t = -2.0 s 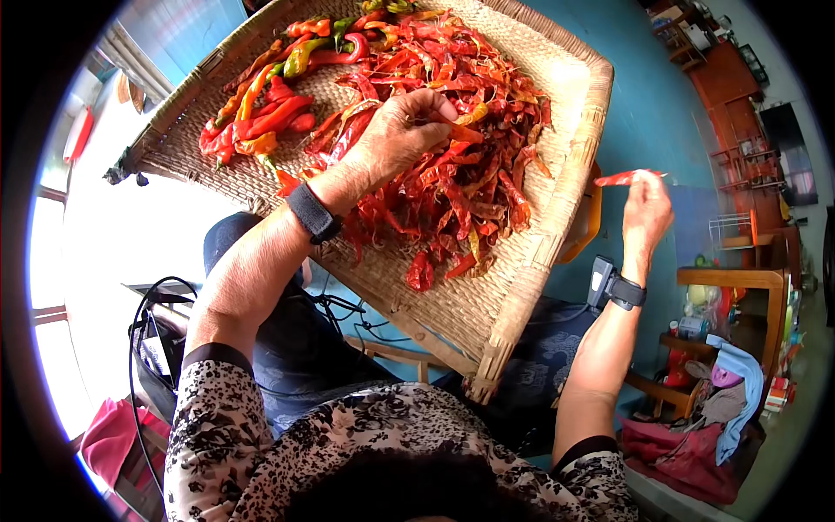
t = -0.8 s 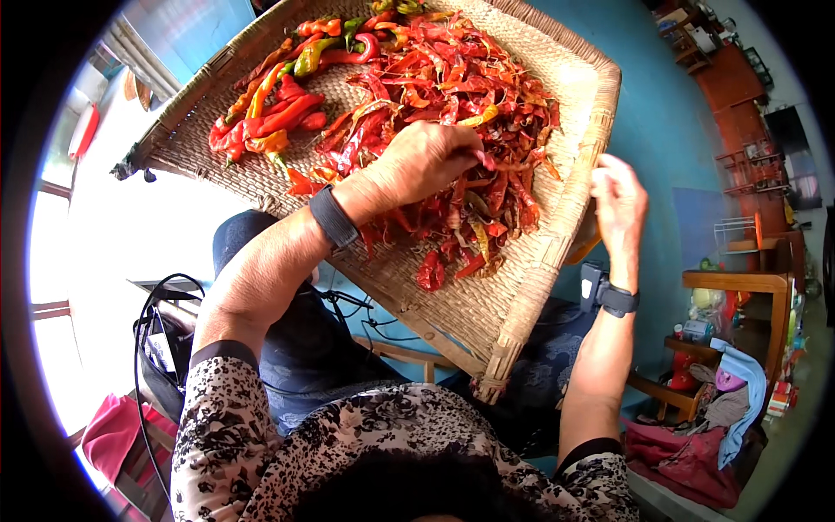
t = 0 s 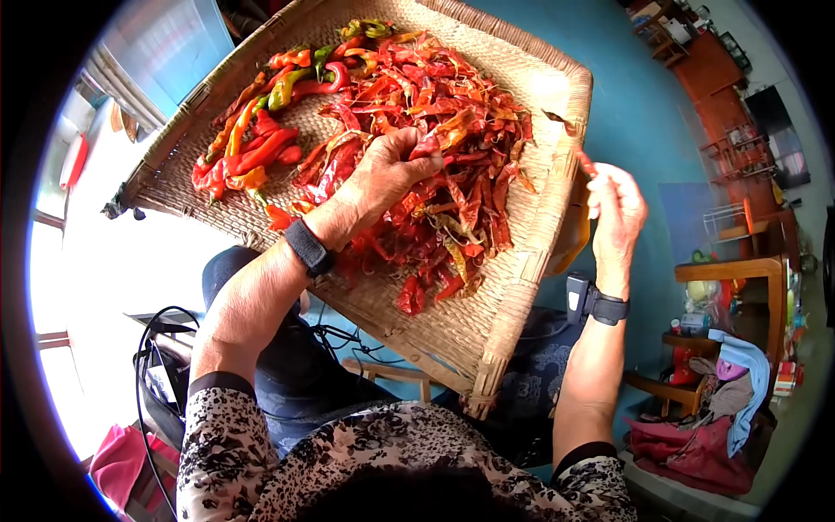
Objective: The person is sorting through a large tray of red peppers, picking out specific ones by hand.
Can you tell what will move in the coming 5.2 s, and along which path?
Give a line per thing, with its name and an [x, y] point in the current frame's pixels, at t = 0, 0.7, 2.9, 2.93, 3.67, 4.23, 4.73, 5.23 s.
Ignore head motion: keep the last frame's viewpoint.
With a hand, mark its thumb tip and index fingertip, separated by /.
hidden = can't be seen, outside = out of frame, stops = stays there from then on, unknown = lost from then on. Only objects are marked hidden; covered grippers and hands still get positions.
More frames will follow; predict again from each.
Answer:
left hand: [441, 162]/[439, 157] [462, 182]/[464, 173] [428, 199]/[433, 189] [430, 193]/[432, 182] [443, 122]/[443, 93] [472, 125]/[483, 92] [443, 210]/[452, 187] [441, 247]/[470, 224]
right hand: [596, 177]/[592, 168] [471, 211]/[477, 206] [541, 170]/[541, 155] [512, 177]/[512, 158] [586, 157]/[580, 162] [588, 184]/[596, 171] [521, 189]/[520, 167] [494, 204]/[488, 191]

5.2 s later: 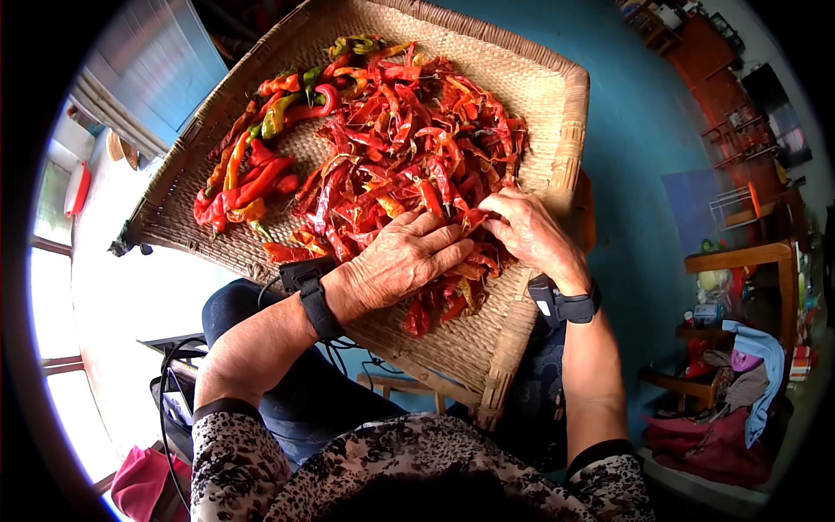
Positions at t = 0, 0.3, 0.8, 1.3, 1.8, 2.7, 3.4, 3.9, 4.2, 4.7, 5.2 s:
flat orange-red dried chili pepper: [476, 218] [491, 209] [560, 167] hidden hidden hidden hidden hidden hidden hidden hidden
left hand: [442, 267]/[470, 242] [442, 266]/[470, 240] [442, 265]/[481, 242] [439, 267]/[471, 239] [447, 276]/[486, 248] [448, 279]/[482, 257] [443, 288]/[466, 269] [449, 259]/[472, 233] [443, 256]/[448, 241] [435, 254]/[442, 237] [443, 247]/[452, 226]
right hand: [493, 219]/[486, 205] [510, 206]/[513, 203] [557, 173]/[553, 179] [594, 184]/[603, 172] [494, 230]/[496, 229] [561, 195]/[559, 186] [495, 224]/[496, 226] [606, 179]/[609, 175] [533, 194]/[532, 184] [470, 265]/[479, 245] [475, 246]/[483, 239]

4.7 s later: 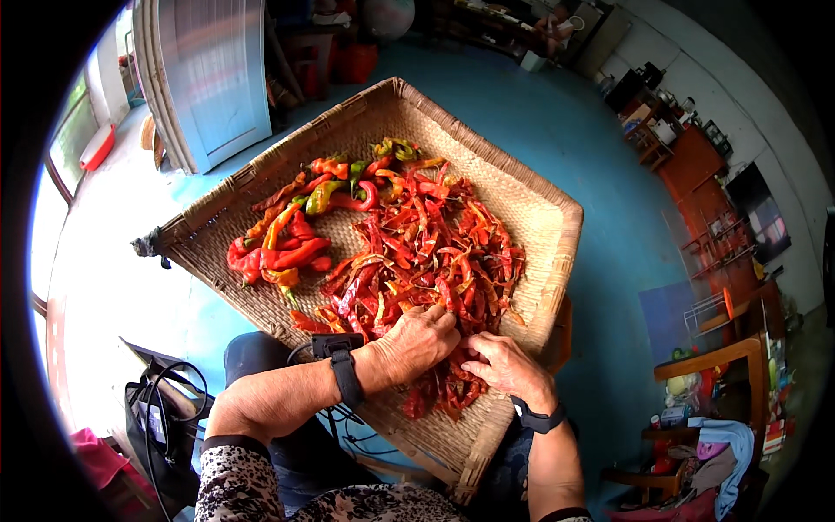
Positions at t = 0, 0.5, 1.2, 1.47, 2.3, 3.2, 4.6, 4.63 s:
slender red chili pepper: hidden hidden [538, 299] [601, 284] hidden hidden hidden hidden
left hand: [435, 352]/[444, 339] [445, 348]/[456, 332] [436, 314]/[461, 286] [431, 315]/[452, 292] [454, 343]/[473, 324] [458, 366]/[487, 351] [407, 342]/[418, 331] [408, 341]/[419, 331]
right hand: [464, 366]/[474, 351] [472, 351]/[479, 346] [572, 309]/[569, 304] [616, 304]/[615, 301] [484, 342]/[478, 318] [490, 336]/[491, 330] [465, 370]/[463, 350] [464, 373]/[462, 352]

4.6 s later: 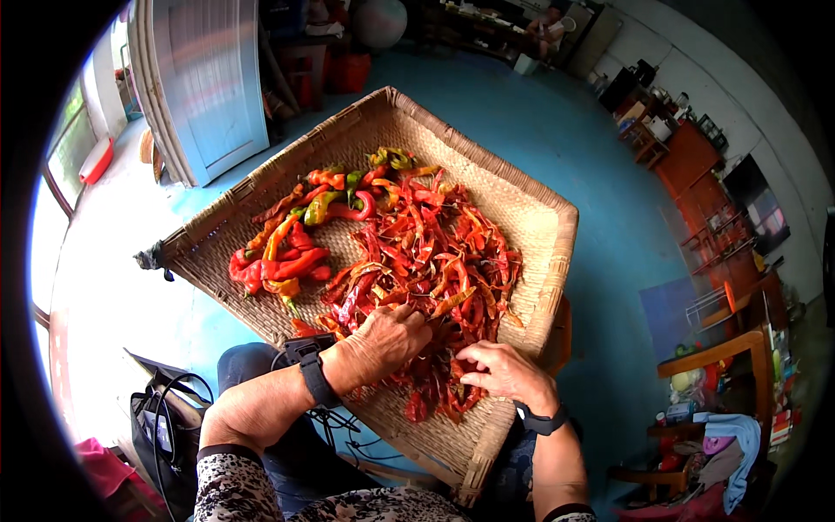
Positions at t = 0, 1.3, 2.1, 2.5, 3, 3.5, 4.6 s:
curved red chili pepper: hidden hidden hidden [496, 314] [584, 291] hidden hidden
left hand: [408, 346]/[418, 336] [431, 348]/[447, 333] [446, 358]/[462, 348] [440, 354]/[457, 344] [441, 351]/[451, 339] [461, 354]/[463, 338] [455, 340]/[461, 326]
right hand: [464, 376]/[462, 355] [589, 297]/[588, 287] [475, 345]/[472, 336] [521, 316]/[519, 311] [593, 303]/[598, 296] [465, 351]/[466, 336] [479, 351]/[478, 330]

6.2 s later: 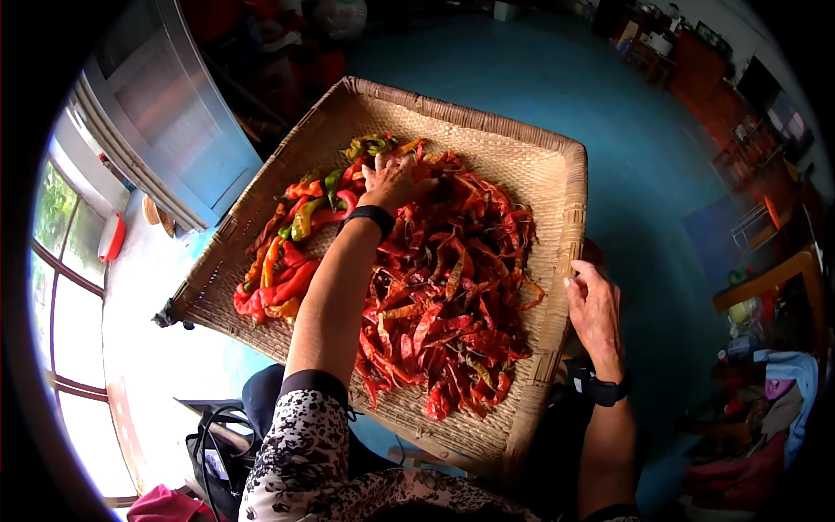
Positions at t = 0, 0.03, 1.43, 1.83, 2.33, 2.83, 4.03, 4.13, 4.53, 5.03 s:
thin dark red chili pepper: hidden hidden [478, 298] [579, 229] hidden hidden hidden hidden hidden hidden
long bright red pepper: hidden hidden [453, 320] [443, 321] [469, 313] [580, 251] hidden hidden hidden hidden
pair of wrinkled red chili peppers: hidden hidden hidden hidden hidden hidden [515, 294] [522, 295] [524, 299] [637, 247]
left hand: [433, 185]/[411, 155] [434, 186]/[412, 156] [442, 318]/[442, 300] [432, 330]/[440, 303] [460, 325]/[464, 295] [443, 303]/[448, 285] [453, 297]/[459, 289] [455, 299]/[461, 291] [457, 305]/[464, 294] [459, 312]/[465, 301]
right hand: [570, 281]/[575, 264] [569, 282]/[574, 265] [492, 319]/[493, 300] [592, 252]/[591, 243] [488, 319]/[491, 295] [636, 255]/[627, 244] [512, 308]/[516, 309] [521, 307]/[524, 310] [529, 308]/[530, 304] [640, 254]/[637, 248]

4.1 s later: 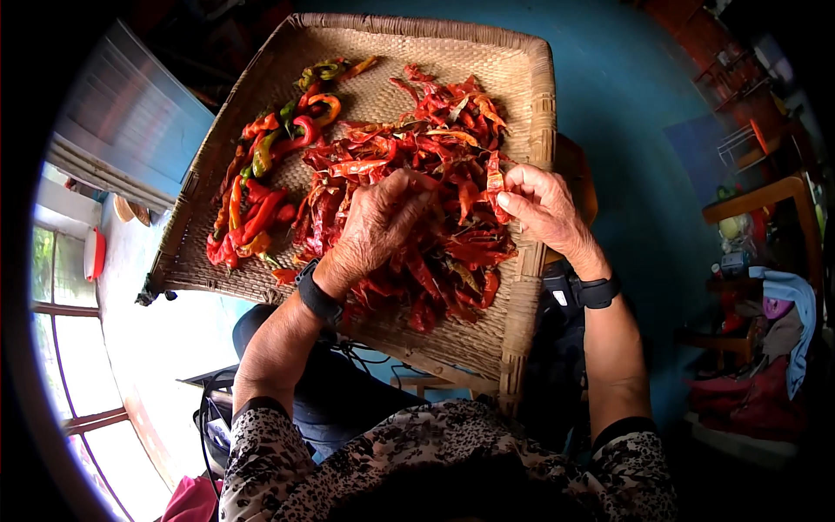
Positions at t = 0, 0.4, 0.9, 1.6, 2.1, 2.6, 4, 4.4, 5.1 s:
pair of wrinkled red chili peppers: [496, 187] [499, 190] [617, 133] [582, 178] [579, 202] [572, 188] hidden hidden hidden
left hand: [423, 198]/[429, 189] [427, 205]/[433, 192] [431, 212]/[435, 200] [434, 220]/[440, 209] [440, 218]/[444, 210] [438, 223]/[441, 214] [383, 173]/[382, 161] [441, 221]/[431, 207] [441, 216]/[444, 195]
right hand: [496, 199]/[501, 202] [505, 199]/[506, 195] [621, 140]/[617, 135] [587, 169]/[590, 160] [580, 183]/[578, 177] [584, 172]/[580, 173] [556, 162]/[558, 153] [453, 215]/[449, 194] [590, 166]/[596, 157]

